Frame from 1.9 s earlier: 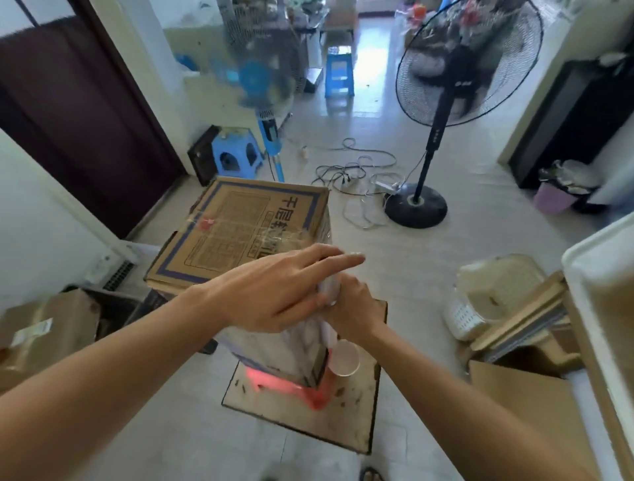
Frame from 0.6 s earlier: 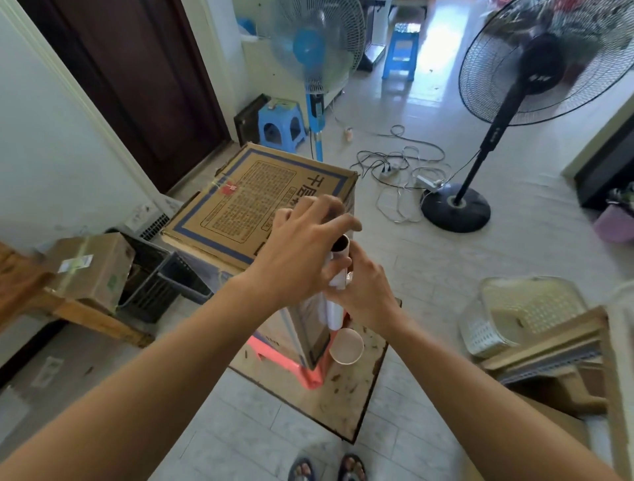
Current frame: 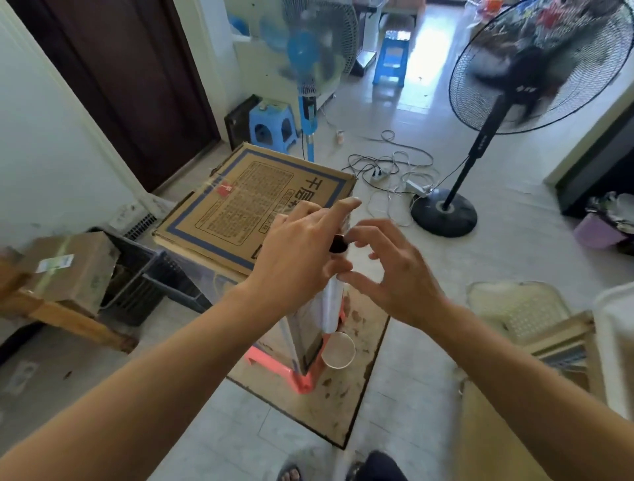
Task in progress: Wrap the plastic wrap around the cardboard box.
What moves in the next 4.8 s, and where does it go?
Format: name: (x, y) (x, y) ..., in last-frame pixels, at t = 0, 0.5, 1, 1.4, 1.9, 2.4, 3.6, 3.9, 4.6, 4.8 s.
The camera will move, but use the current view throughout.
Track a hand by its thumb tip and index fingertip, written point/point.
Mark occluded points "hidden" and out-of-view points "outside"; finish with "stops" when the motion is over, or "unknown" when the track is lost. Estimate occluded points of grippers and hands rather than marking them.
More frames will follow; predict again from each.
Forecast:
roll of clear plastic wrap: (333, 290) (347, 273) (340, 283) (329, 285) (329, 279) (324, 288) (365, 227) (359, 209) (304, 180) (288, 175)
left hand: (351, 266)/(355, 199) (354, 273)/(342, 223) (297, 350)/(303, 343) (341, 336)/(346, 333) (326, 325)/(330, 313) (331, 323)/(332, 310) (376, 263)/(372, 260) (366, 247)/(365, 238) (316, 215)/(313, 212) (301, 210)/(299, 208)
right hand: (340, 271)/(348, 232) (340, 271)/(335, 254) (337, 275)/(347, 254) (337, 274)/(343, 254) (339, 263)/(346, 251) (358, 255)/(354, 244) (393, 177)/(377, 186) (386, 160)/(376, 167) (322, 129)/(313, 135) (302, 126)/(292, 128)

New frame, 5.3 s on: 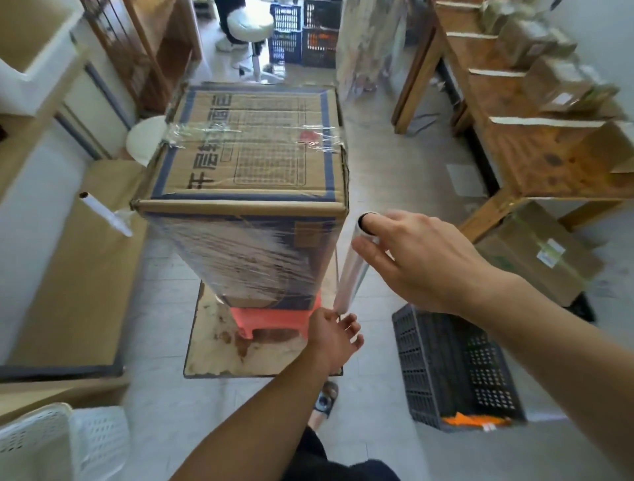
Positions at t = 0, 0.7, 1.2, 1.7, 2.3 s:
roll of clear plastic wrap: (355, 265) (364, 224) (364, 190) (332, 158) (300, 157)
left hand: (338, 315)/(345, 316) (367, 289)/(364, 276) (378, 256)/(363, 240) (357, 216)/(345, 203) (328, 191)/(312, 194)
right hand: (352, 236)/(364, 242) (381, 202)/(369, 180) (381, 144)/(371, 146) (346, 102)/(335, 113) (320, 99)/(300, 109)

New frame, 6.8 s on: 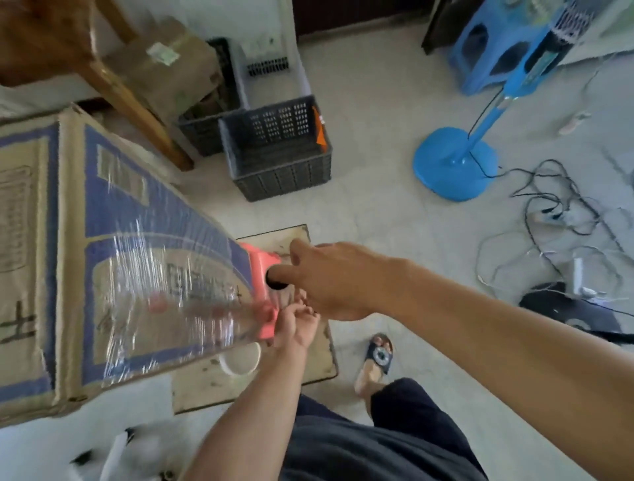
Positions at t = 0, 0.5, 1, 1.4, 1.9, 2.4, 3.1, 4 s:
roll of clear plastic wrap: (279, 291) (263, 262) (266, 237) (258, 229) (225, 208) (204, 199) (170, 204) (86, 241)
right hand: (307, 287)/(269, 275) (281, 237)/(233, 240) (275, 192)/(233, 213) (255, 173)/(219, 205) (189, 147)/(183, 180) (163, 149)/(165, 175) (118, 145)/(116, 176) outside/(13, 248)

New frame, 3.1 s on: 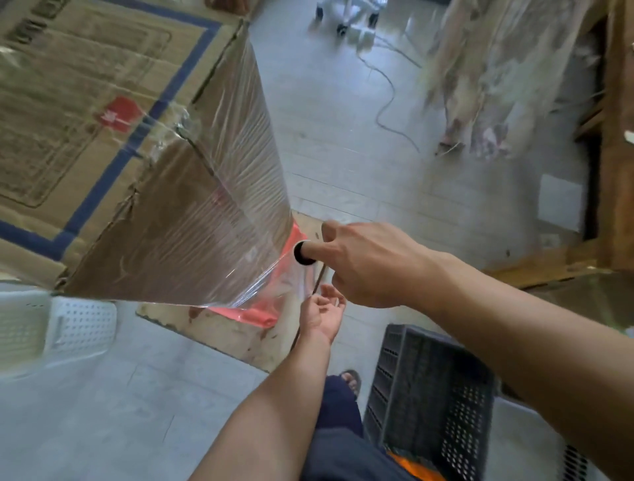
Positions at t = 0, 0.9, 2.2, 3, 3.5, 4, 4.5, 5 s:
roll of clear plastic wrap: (307, 271) (307, 185) (262, 139) (227, 146) (209, 141) (170, 134) (127, 145) (101, 201)
left hand: (335, 306)/(325, 290) (342, 234)/(334, 218) (291, 160)/(283, 169) (254, 182)/(250, 172) (236, 162)/(234, 168) (204, 146)/(207, 155) (158, 155)/(156, 167) (133, 185)/(135, 202)
right hand: (329, 265)/(294, 247) (316, 118)/(281, 136) (242, 69)/(220, 91) (197, 76)/(193, 97) (174, 81)/(188, 98) (120, 77)/(138, 91) (58, 91)/(89, 107) (15, 164)/(63, 185)

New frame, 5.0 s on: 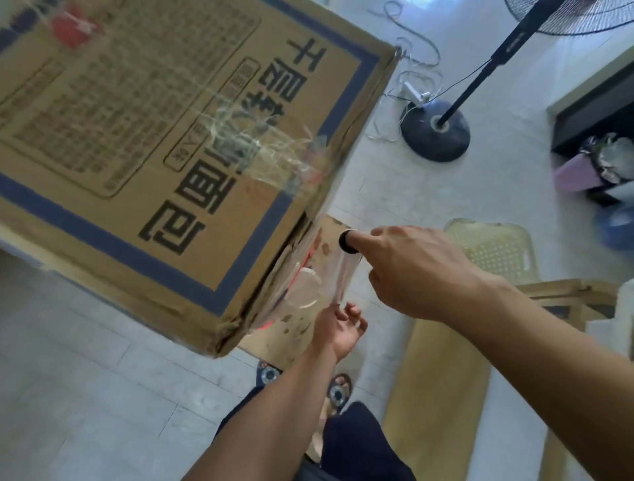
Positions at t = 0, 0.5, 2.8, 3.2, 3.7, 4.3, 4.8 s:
roll of clear plastic wrap: (345, 269) (336, 227) (254, 121) (219, 114) (201, 125) (196, 126) (195, 89)
left hand: (343, 326)/(344, 308) (347, 270)/(340, 265) (254, 138)/(250, 143) (245, 117)/(227, 137) (230, 140)/(213, 161) (239, 144)/(223, 157) (227, 99)/(199, 120)
right hand: (380, 250)/(334, 226) (370, 194)/(343, 196) (276, 60)/(258, 80) (231, 54)/(216, 69) (210, 64)/(199, 46) (202, 71)/(188, 71) (187, 63)/(179, 70)

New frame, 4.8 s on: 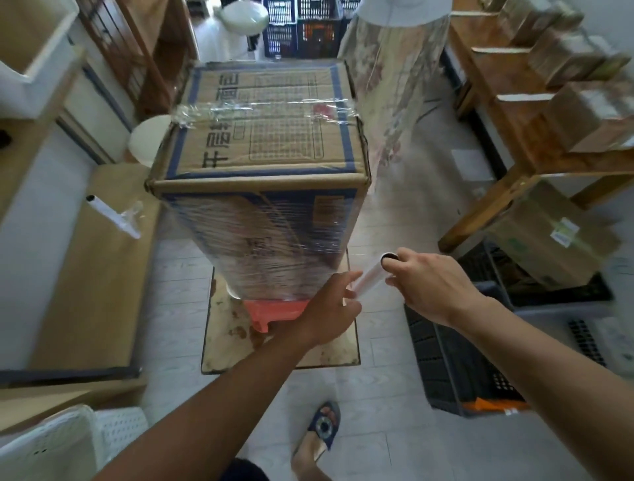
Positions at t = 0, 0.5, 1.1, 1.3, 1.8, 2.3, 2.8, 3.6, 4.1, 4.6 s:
roll of clear plastic wrap: (371, 277) (392, 263) (414, 261) (416, 264) (414, 265) (410, 225) (380, 197) (360, 188) (370, 176) hidden
left hand: (354, 300)/(358, 271) (396, 294)/(389, 265) (407, 262)/(420, 234) (419, 266)/(421, 247) (421, 262)/(428, 244) (415, 228)/(412, 209) (389, 197)/(379, 188) (375, 181)/(360, 178) (371, 177)/(356, 174) unknown
right hand: (385, 279)/(384, 269) (389, 267)/(402, 267) (411, 269)/(404, 251) (416, 273)/(409, 257) (418, 274)/(424, 251) (420, 236)/(421, 206) (382, 213)/(369, 198) (366, 202)/(351, 196) (375, 185)/(348, 170) unknown

